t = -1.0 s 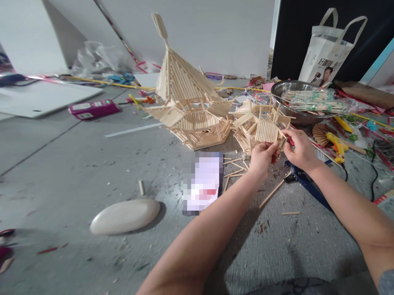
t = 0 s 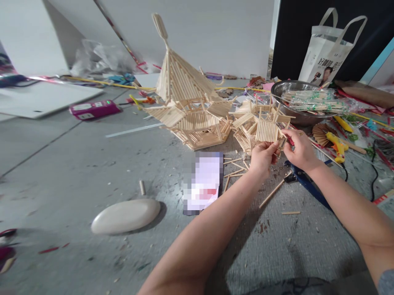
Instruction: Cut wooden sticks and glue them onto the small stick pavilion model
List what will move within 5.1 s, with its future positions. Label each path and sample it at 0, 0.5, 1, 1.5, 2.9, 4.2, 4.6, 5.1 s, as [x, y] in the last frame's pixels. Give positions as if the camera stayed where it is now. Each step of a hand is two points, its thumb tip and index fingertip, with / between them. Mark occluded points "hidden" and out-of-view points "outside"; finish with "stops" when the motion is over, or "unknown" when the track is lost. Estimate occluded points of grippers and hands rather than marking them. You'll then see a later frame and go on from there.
short wooden stick: [278, 139] [279, 139] [278, 139] [278, 139] [279, 145] [285, 173] [279, 167] [263, 154]
blue ratchet cutter: [305, 181] [305, 181] [305, 181] [305, 181] [305, 181] [305, 181] [304, 175] [308, 170]
left hand: [280, 140]/[274, 149] [280, 144]/[276, 149] [281, 143]/[276, 149] [281, 141]/[277, 148] [279, 140]/[279, 147] [283, 177]/[283, 180] [278, 172]/[279, 177] [266, 160]/[268, 160]
right hand: [288, 145]/[280, 133] [288, 144]/[280, 133] [288, 144]/[280, 133] [288, 145]/[280, 133] [298, 154]/[290, 149] [290, 174]/[291, 171] [306, 186]/[312, 187] [317, 189]/[319, 184]

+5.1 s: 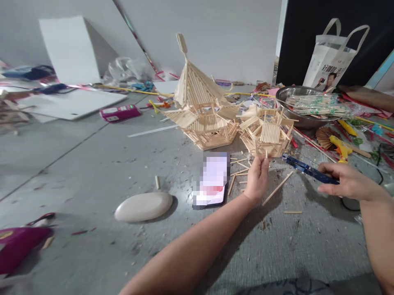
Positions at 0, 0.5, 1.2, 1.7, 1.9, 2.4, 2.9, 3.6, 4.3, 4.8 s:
short wooden stick: [267, 155] [269, 156] [272, 159] [278, 161] [277, 165] stops
blue ratchet cutter: [309, 170] [298, 168] [313, 165] [292, 166] [290, 168] stops
right hand: [318, 189]/[321, 184] [297, 183]/[291, 178] [300, 180]/[295, 166] [294, 178]/[292, 158] [292, 180]/[289, 160] [292, 181]/[288, 163] [292, 182]/[288, 164] [293, 182]/[290, 172] [293, 182]/[293, 178] [292, 181]/[291, 174]

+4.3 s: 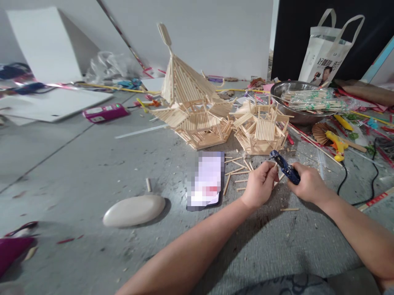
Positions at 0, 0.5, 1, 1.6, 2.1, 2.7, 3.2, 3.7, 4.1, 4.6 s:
short wooden stick: [275, 165] [275, 164] [275, 163] [277, 163] [279, 164] [275, 149] [276, 139] stops
blue ratchet cutter: [286, 167] [286, 167] [285, 167] [288, 167] [302, 152] [296, 162] [294, 164] [303, 166] stops
left hand: [276, 167]/[275, 178] [275, 167]/[274, 177] [275, 167]/[274, 176] [277, 167]/[276, 176] [280, 168]/[278, 178] [276, 153]/[276, 159] [278, 140]/[277, 149] [278, 137]/[278, 145] [277, 137]/[277, 147] [275, 138]/[275, 147]
right hand: [290, 179]/[289, 176] [289, 178]/[287, 172] [289, 178]/[287, 170] [287, 178]/[290, 178] [298, 164]/[299, 161] [297, 172]/[303, 164] [291, 173]/[300, 165] [289, 141]/[281, 138] [283, 140]/[275, 134] [277, 139]/[273, 135]

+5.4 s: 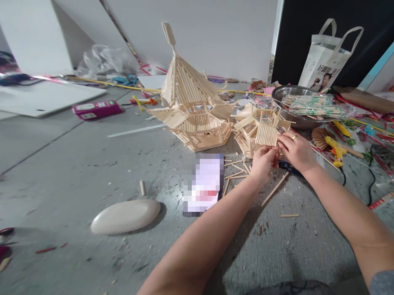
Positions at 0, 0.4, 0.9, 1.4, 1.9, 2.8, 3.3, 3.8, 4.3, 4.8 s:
yellow hot glue gun: [336, 149] [336, 149] [334, 150] [338, 147] [339, 136] [324, 150] [323, 150] [327, 147] [324, 145] [322, 146]
left hand: [279, 147]/[276, 154] [280, 144]/[276, 152] [283, 150]/[280, 157] [283, 152]/[281, 159] [283, 156]/[280, 163] [282, 156]/[280, 163] [282, 157]/[280, 163] [281, 153]/[278, 161] [280, 147]/[276, 154] [280, 147]/[276, 154]
right hand: [280, 142]/[276, 138] [283, 143]/[277, 136] [337, 149]/[342, 153] [339, 152]/[340, 153] [329, 151]/[326, 141] [315, 157]/[316, 163] [315, 157]/[317, 167] [319, 154]/[317, 161] [318, 151]/[315, 157] [315, 152]/[313, 157]

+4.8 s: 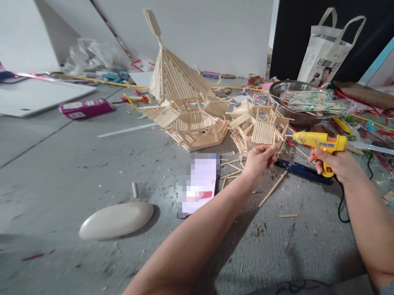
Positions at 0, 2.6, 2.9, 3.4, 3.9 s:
yellow hot glue gun: [321, 144] [305, 143] [311, 142] [303, 140] [307, 143]
right hand: [314, 150]/[312, 156] [296, 150]/[296, 155] [301, 148]/[301, 156] [294, 147]/[295, 153] [298, 151]/[297, 157]

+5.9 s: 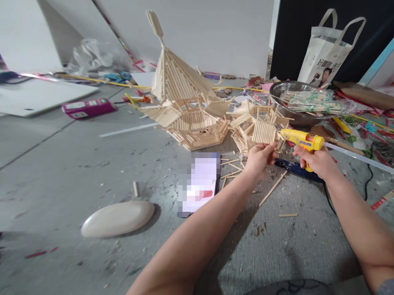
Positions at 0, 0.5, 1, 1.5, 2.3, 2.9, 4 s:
right hand: [294, 148]/[296, 155] [295, 149]/[294, 153] [295, 149]/[294, 154] [295, 148]/[296, 154] [300, 150]/[300, 159] [296, 153]/[302, 165] [290, 155]/[297, 163]

